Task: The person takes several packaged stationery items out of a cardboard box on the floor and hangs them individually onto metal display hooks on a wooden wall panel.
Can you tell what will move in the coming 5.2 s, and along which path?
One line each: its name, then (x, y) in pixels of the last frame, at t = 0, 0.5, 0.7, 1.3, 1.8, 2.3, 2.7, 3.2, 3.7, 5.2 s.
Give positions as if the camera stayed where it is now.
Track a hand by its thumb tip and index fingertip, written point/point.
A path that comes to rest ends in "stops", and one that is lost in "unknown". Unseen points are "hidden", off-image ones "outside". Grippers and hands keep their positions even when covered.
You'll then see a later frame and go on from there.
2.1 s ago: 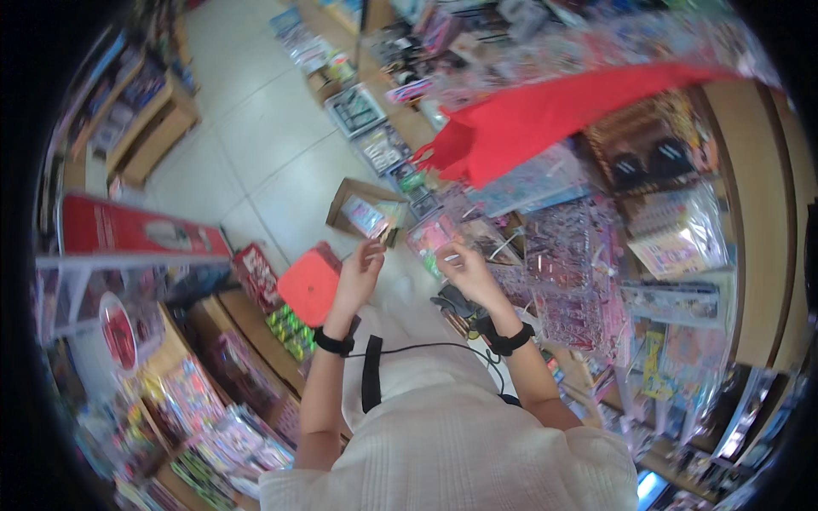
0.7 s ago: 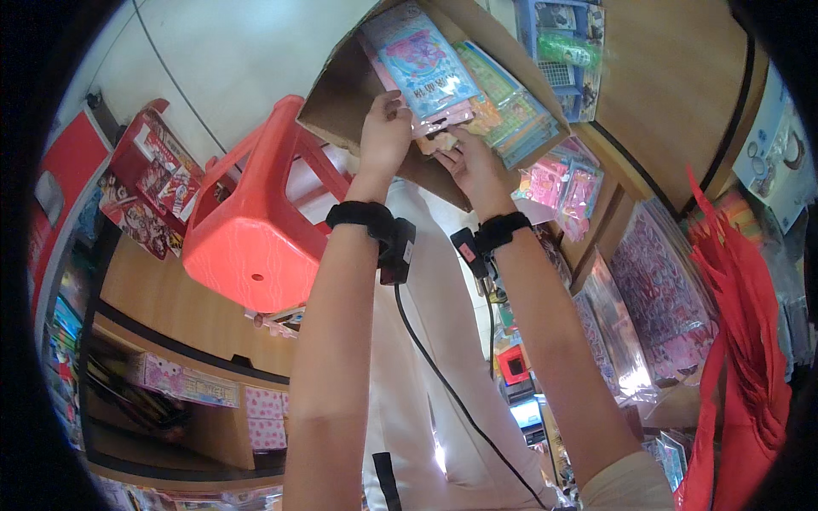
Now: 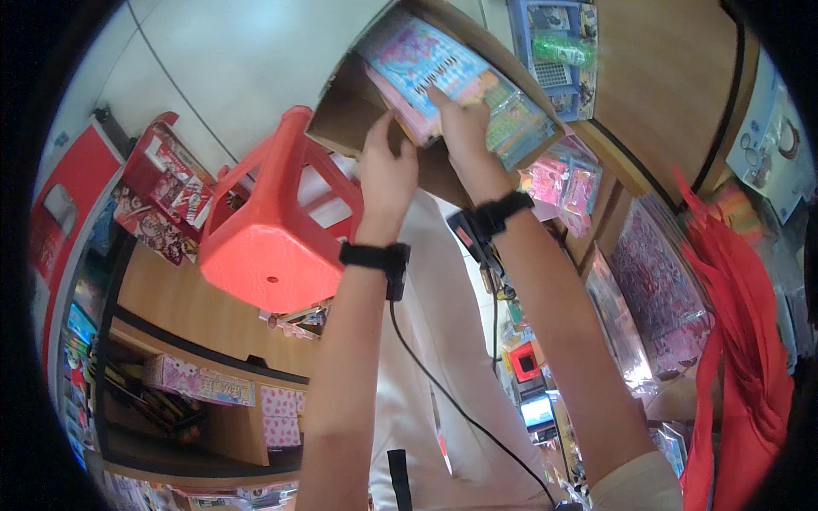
orange anime sticker pack: (470, 92) outside outside outside outside outside outside outside outside outside
blue ferris wheel pack: (424, 66) (448, 500) outside hidden hidden outside outside outside outside outside
left hand: (404, 142)/(392, 114) (412, 461)/(443, 472) outside outside outside outside outside outside outside outside
right hand: (432, 88)/(436, 89) (513, 480)/(532, 428) outside outside outside outside outside outside outside outside

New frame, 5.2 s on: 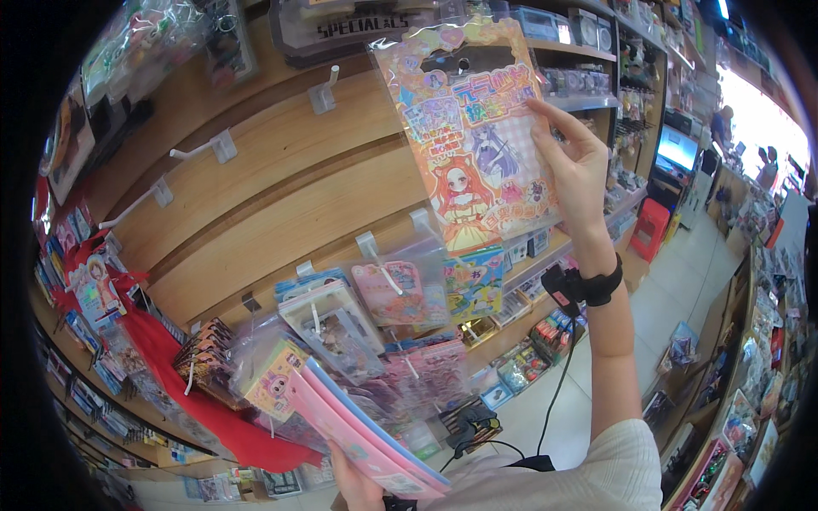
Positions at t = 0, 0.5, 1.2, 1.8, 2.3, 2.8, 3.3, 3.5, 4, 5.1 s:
orange anime sticker pack: (473, 138) (469, 110) (430, 119) (400, 124) (393, 138) stops
blue ferris wheel pack: (373, 419) (367, 419) (368, 417) (371, 412) (324, 299) (325, 427) (331, 397) (350, 390) (364, 388) (355, 299)
pink pack with orange tree picture: (363, 422) (360, 423) (361, 422) (366, 412) (334, 297) (271, 381) (277, 339) (299, 356) (300, 371) (322, 373)
pink pack with pastel picture: (355, 434) (352, 434) (357, 434) (351, 429) (365, 372) hidden hidden hidden hidden hidden
left hand: (327, 443)/(340, 424) (323, 441)/(337, 423) (326, 442)/(340, 424) (320, 430)/(328, 405) (341, 383)/(357, 365) (334, 411)/(395, 378) (311, 430)/(390, 378) (338, 447)/(388, 399) (333, 442)/(354, 388) (348, 443)/(362, 376)
right hand: (539, 123)/(534, 102) (533, 95)/(524, 80) (468, 101)/(458, 85) (455, 136)/(454, 100) (419, 389)/(391, 343) (370, 398)/(358, 324) (382, 348)/(371, 297) (389, 370)/(376, 309) (426, 366)/(416, 341) (421, 350)/(397, 300)

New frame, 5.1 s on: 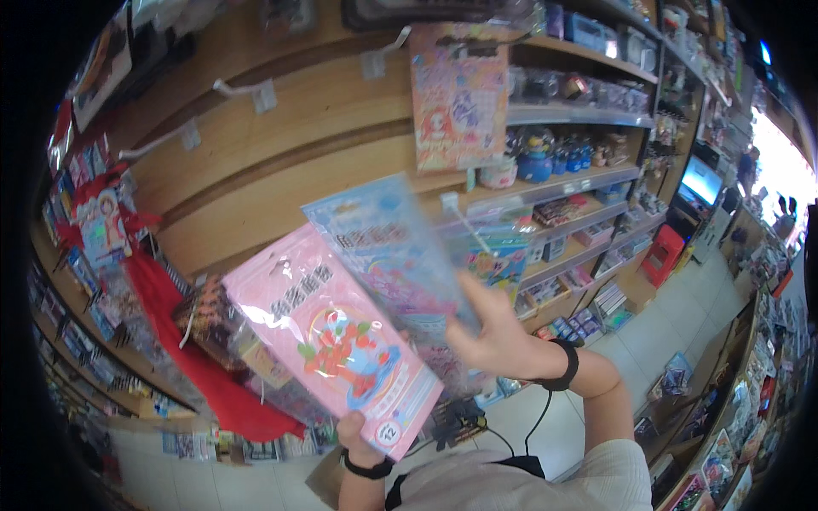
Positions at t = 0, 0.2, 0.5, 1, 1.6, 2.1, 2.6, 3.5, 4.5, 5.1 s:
blue ferris wheel pack: (394, 262) (525, 141) (525, 124) (478, 119) (464, 112) (464, 112) (464, 112) (464, 112) hidden hidden
pink pack with orange tree picture: (335, 339) (354, 337) (352, 338) (364, 337) (401, 359) (534, 110) (529, 127) (491, 101) (455, 112) (455, 112)
pink pack with pastel picture: hidden hidden hidden hidden (315, 264) (361, 329) (364, 335) (376, 342) (530, 108) (510, 129)
left hand: (352, 416)/(374, 349) (367, 422)/(385, 357) (360, 417)/(380, 359) (350, 409)/(369, 353) (379, 381)/(394, 346) (376, 403)/(390, 344) (379, 409)/(392, 350) (386, 413)/(389, 370) (423, 406)/(425, 350) (420, 408)/(428, 372)
right hand: (443, 329)/(429, 273) (540, 187)/(543, 159) (558, 146)/(565, 124) (502, 130)/(513, 116) (427, 338)/(421, 301) (577, 103)/(577, 94) (575, 115)/(576, 110) (445, 160)/(454, 102) (567, 87)/(570, 84) (539, 103)/(581, 79)

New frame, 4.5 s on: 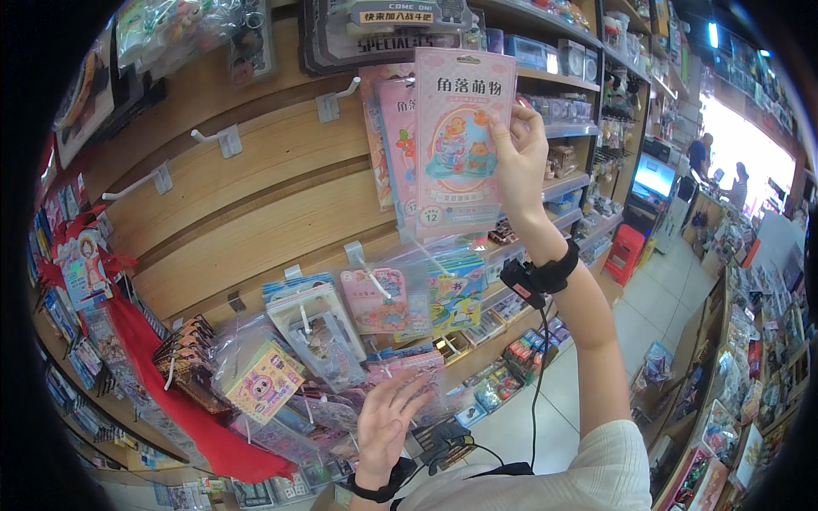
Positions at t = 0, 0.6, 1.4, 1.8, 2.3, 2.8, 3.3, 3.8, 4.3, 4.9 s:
pink pack with pastel picture: (463, 141) (448, 164) (428, 163) stops
blue notebook pack with white header: hidden hidden hidden hidden hidden hidden (344, 502) outside outside (332, 432)
stack of packaged notebooks: hidden hidden (343, 499) (343, 499) (343, 499) (351, 490) (340, 507) outside outside (289, 463)
left hand: (400, 425)/(395, 374) (399, 428)/(401, 395) outside/(351, 501) outside outside outside outside outside outside (317, 495)/(313, 468)
right hand: (497, 115)/(501, 112) (473, 134)/(511, 105) (340, 434)/(321, 429) outside (359, 505)/(356, 505) (361, 492)/(353, 496) (344, 502)/(335, 503) outside outside/(259, 503) (384, 472)/(375, 435)

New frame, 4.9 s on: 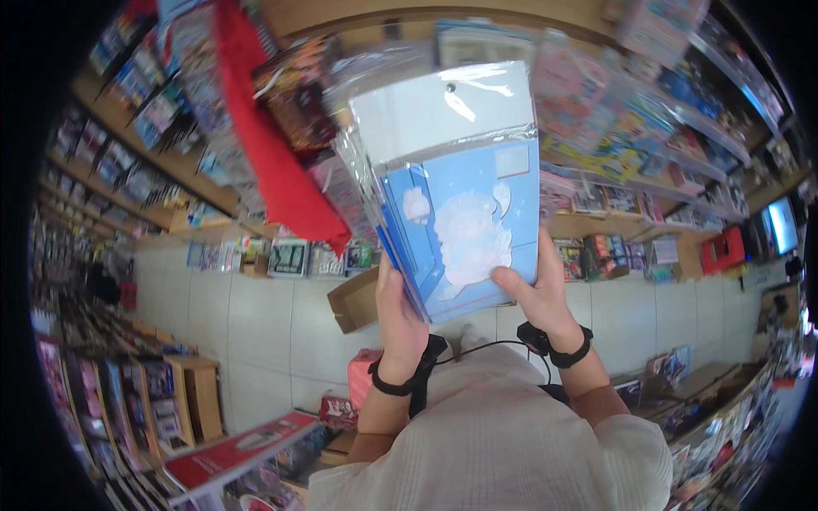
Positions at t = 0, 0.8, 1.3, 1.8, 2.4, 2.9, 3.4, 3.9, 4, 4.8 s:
blue notebook pack with white header: (458, 198) (554, 159) (584, 169) (594, 95) outside outside outside outside outside outside
pink notebook pack with white header: hidden hidden (521, 139) (456, 150) (437, 151) (430, 150) (432, 153) (435, 157) (435, 157) (447, 154)
blue notebook pack with white header: hidden hidden hidden (387, 174) (351, 181) (344, 183) (341, 191) (339, 191) (340, 194) (355, 191)
stack of packaged notebooks: (381, 217) (465, 158) (490, 135) (361, 132) (322, 129) (313, 131) (309, 133) (307, 134) (309, 135) (314, 121)
left hand: (394, 269)/(403, 235) (461, 212)/(503, 199) (493, 232)/(496, 208) (439, 224)/(443, 219) (413, 229)/(406, 214) (408, 232)/(397, 215) (409, 239)/(394, 212) (414, 245)/(402, 216) (410, 243)/(398, 216) (417, 241)/(409, 213)
right hand: (494, 272)/(504, 224) (550, 237)/(576, 200) (573, 209)/(590, 183) (613, 148)/(620, 134) (674, 30)/(675, 31) (670, 26)/(671, 27) (677, 27)/(679, 23) (691, 36)/(693, 9) (675, 28)/(675, 1) (621, 13)/outside

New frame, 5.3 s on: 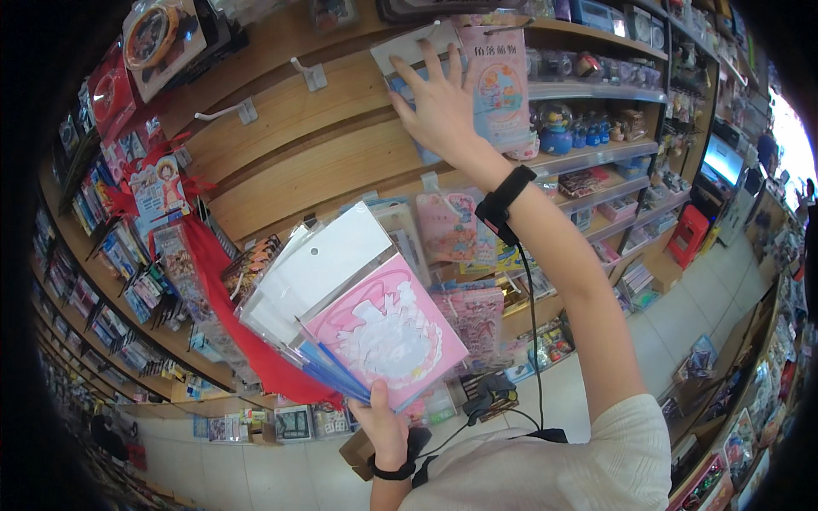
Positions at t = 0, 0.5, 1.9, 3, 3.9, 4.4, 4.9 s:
blue notebook pack with white header: (422, 89) (388, 112) (388, 112) (388, 112) (388, 112) hidden hidden
pink notebook pack with white header: (377, 310) (357, 295) (431, 93) (442, 112) (403, 109) stops
blue notebook pack with white header: (314, 354) (314, 326) (352, 315) (356, 322) (370, 304) (432, 136) (410, 193)
pink striped notebook pack: hidden hidden hidden hidden hidden (344, 297) (389, 376)
stack of packaged notebooks: (277, 309) (279, 310) (270, 294) (273, 299) (309, 328) (283, 280) (347, 274)
left hand: (375, 380)/(363, 364) (373, 356)/(369, 345) (360, 373)/(365, 357) (362, 379)/(364, 365) (387, 364)/(388, 355) (373, 365)/(379, 351) (381, 369)/(385, 344)
right hand: (397, 95)/(395, 62) (386, 259)/(385, 250) (458, 87)/(466, 35) (406, 85)/(400, 50) (400, 290)/(407, 271) (466, 93)/(470, 104) (437, 136)/(443, 146)

